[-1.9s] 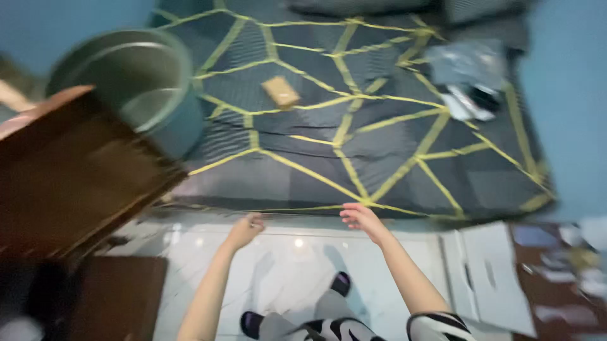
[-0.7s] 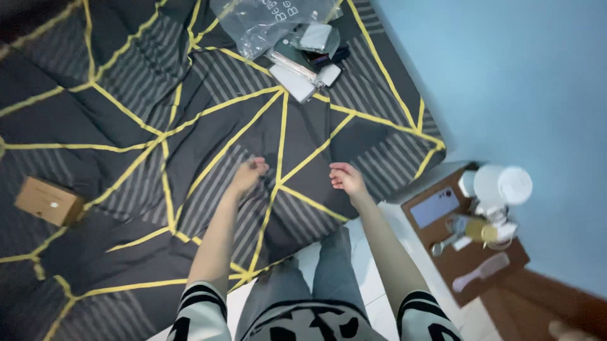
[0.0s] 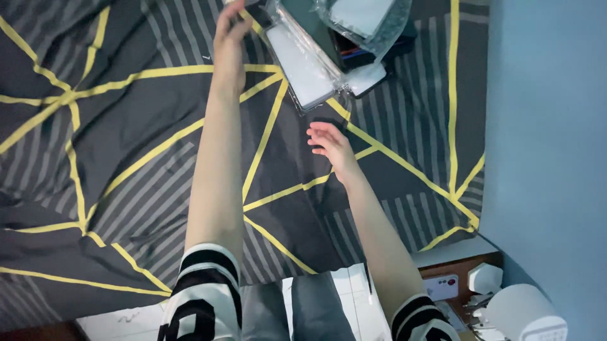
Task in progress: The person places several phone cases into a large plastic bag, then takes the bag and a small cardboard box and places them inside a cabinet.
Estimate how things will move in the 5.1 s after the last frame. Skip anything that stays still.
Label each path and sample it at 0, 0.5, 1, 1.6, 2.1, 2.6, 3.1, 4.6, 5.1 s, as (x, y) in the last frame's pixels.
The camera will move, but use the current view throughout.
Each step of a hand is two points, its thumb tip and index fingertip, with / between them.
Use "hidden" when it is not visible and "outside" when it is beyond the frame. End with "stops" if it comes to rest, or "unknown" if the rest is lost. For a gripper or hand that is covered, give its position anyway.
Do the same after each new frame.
large clear plastic zip bag with white lettering: outside (233, 13) (130, 167) (80, 287) (168, 168) (158, 163) (142, 158) (155, 179) (154, 185)
wrapped teal phone case with ring holder: (302, 66) (302, 66) (302, 66) (302, 66) (302, 66) (302, 66) (304, 65) (275, 174) (278, 186)
left hand: (249, 26)/(244, 5) (224, 60)/(210, 26) (120, 278)/(117, 247) outside (261, 199)/(244, 184) (247, 186)/(233, 173) (216, 182)/(214, 172) (233, 211)/(226, 203) (229, 213)/(222, 206)
right hand: (315, 133)/(311, 127) (316, 146)/(321, 130) (289, 132)/(346, 107) (257, 192)/(254, 191) (266, 137)/(270, 127) (275, 158)/(269, 142) (299, 100)/(310, 83) (302, 164)/(313, 146) (298, 182)/(310, 153)

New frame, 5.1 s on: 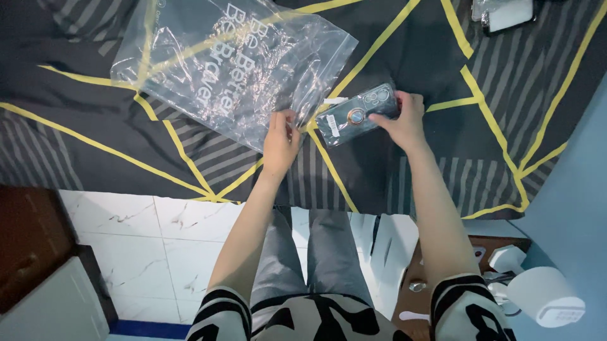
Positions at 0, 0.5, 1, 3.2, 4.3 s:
large clear plastic zip bag with white lettering: (237, 68) (239, 69) (251, 83) (265, 66) (264, 67)
wrapped teal phone case with ring holder: (358, 116) (363, 128) (303, 95) (238, 13) (238, 13)
left hand: (294, 130)/(292, 120) (294, 134)/(292, 130) (315, 153)/(313, 154) (336, 128)/(333, 131) (325, 137)/(321, 139)
right hand: (370, 120)/(395, 94) (389, 126)/(395, 112) (329, 105)/(337, 101) outside (415, 133)/(440, 141)

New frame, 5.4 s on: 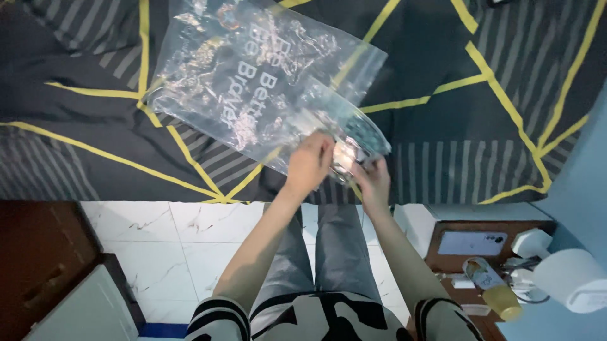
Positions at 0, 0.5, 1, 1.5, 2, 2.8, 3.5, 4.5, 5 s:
large clear plastic zip bag with white lettering: (261, 81) (257, 79) (252, 75) (269, 66) (265, 69) (265, 67) (265, 68) (261, 80) (259, 82)
bubble-wrapped phone case with pale label: (340, 128) (237, 62) (209, 59) stops
plain dark teal phone case: hidden hidden hidden hidden hidden outside (455, 44) (241, 100) (226, 96)
black phone case with red and blue stripe: outside outside outside outside outside outside (417, 53) stops
left hand: (335, 146)/(332, 145) (325, 157)/(324, 155) (320, 154)/(319, 152) (350, 133)/(349, 133) (347, 131)/(344, 133) (343, 128)/(341, 131) (336, 128)/(332, 130) (336, 148)/(333, 144) (327, 151)/(327, 150)
right hand: (351, 162)/(366, 151) (269, 105)/(282, 93) (277, 112)/(275, 98) (494, 20)/(508, 3) outside outside (473, 74)/(476, 82) (301, 129)/(296, 121) (288, 115)/(297, 87)

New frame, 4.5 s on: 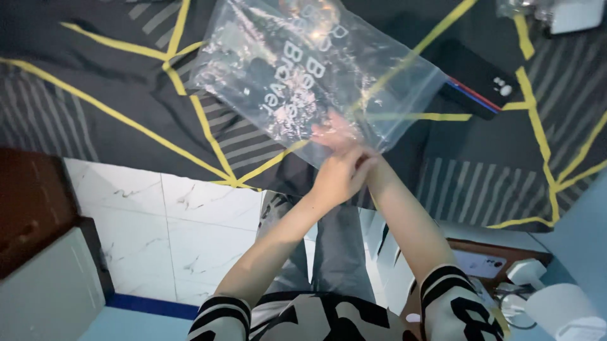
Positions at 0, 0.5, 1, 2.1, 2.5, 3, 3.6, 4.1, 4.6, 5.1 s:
large clear plastic zip bag with white lettering: (313, 76) (314, 78) (315, 72) (307, 72) (310, 73) (312, 75) (317, 70) (317, 62) stops
plain dark teal phone case: (280, 90) (261, 82) (248, 76) stops
black phone case with red and blue stripe: (474, 80) (474, 80) (474, 80) (473, 72) (492, 114) (436, 148) (323, 23) (318, 1) outside outside
left hand: (377, 160)/(375, 156) (373, 162)/(371, 161) (372, 159)/(370, 156) (369, 154)/(361, 154) (368, 154)/(363, 154) (377, 155)/(369, 159) (377, 163)/(375, 164) (366, 159)/(362, 161) (378, 148)/(375, 151) (373, 138)/(369, 144)
right hand: (327, 129)/(322, 120) (315, 112)/(328, 85) (302, 107)/(299, 95) (479, 106)/(490, 106) (494, 146)/(502, 143) (448, 167)/(456, 160) (341, 62)/(355, 58) (345, 65)/(348, 54) (514, 56)/(536, 42) (551, 11)/outside

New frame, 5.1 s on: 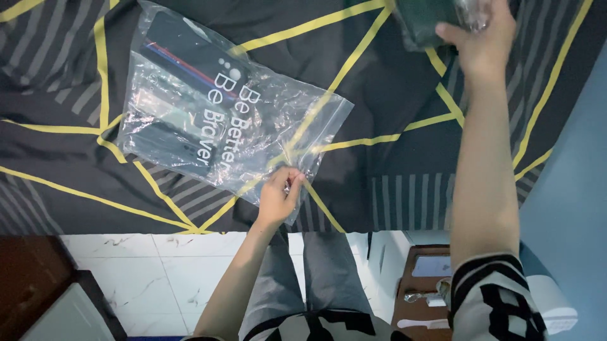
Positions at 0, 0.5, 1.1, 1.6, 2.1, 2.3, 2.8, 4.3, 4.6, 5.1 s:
large clear plastic zip bag with white lettering: (228, 112) (227, 115) (228, 112) (226, 117) (224, 124) (226, 123) (219, 129) (224, 113) stops
mint astronaut phone case in bubble wrap: (436, 21) (399, 89) (399, 89) (424, 113) (349, 195) (306, 179) (201, 110) (173, 105) stops
dark patterned phone case in clear wrapper: (474, 28) (474, 28) hidden hidden hidden hidden hidden (470, 19) (416, 44) (399, 62)
left hand: (300, 176)/(300, 181) (301, 179)/(300, 183) (300, 179)/(297, 182) (301, 179)/(297, 182) (303, 183)/(301, 186) (307, 191)/(305, 192) (293, 208)/(291, 205) (304, 174)/(301, 183) (305, 176)/(301, 184) (303, 180)/(299, 188)
right hand: (440, 30)/outside (456, 104)/(474, 84) (356, 122)/(350, 121) (408, 146)/(403, 146) (366, 219)/(370, 215) (331, 199)/(335, 194) (267, 128)/(258, 119) (462, 51)/(484, 35) (442, 85)/(448, 77) (428, 82)/(437, 72)

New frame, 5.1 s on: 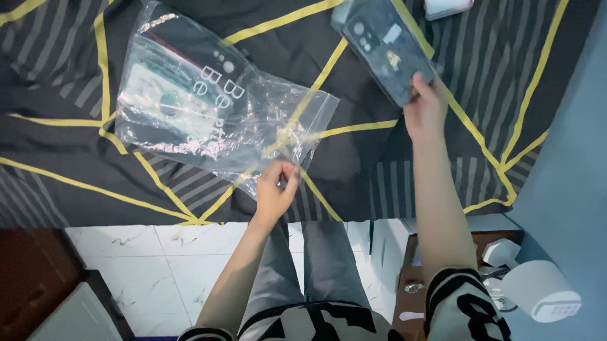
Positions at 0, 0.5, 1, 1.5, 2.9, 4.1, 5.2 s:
large clear plastic zip bag with white lettering: (218, 104) (219, 110) (220, 116) (218, 117) (209, 132) (217, 112) (218, 111)
dark patterned phone case in clear wrapper: (387, 49) (370, 159) (350, 146) (352, 143) (174, 133) (171, 142) (171, 142)
lavender phone case with gold ring: (448, 7) hidden hidden hidden hidden (448, 2) (405, 32)
left hand: (297, 169)/(293, 177) (292, 171)/(288, 180) (289, 177)/(286, 184) (286, 181)/(284, 188) (279, 205)/(277, 200) (294, 179)/(293, 184) (296, 181)/(292, 185)
right hand: (416, 68)/(425, 58) (397, 137)/(404, 125) (367, 142)/(383, 144) (341, 174)/(361, 173) (217, 144)/(218, 133) (457, 3)/(451, 9) (376, 55)/(371, 62)

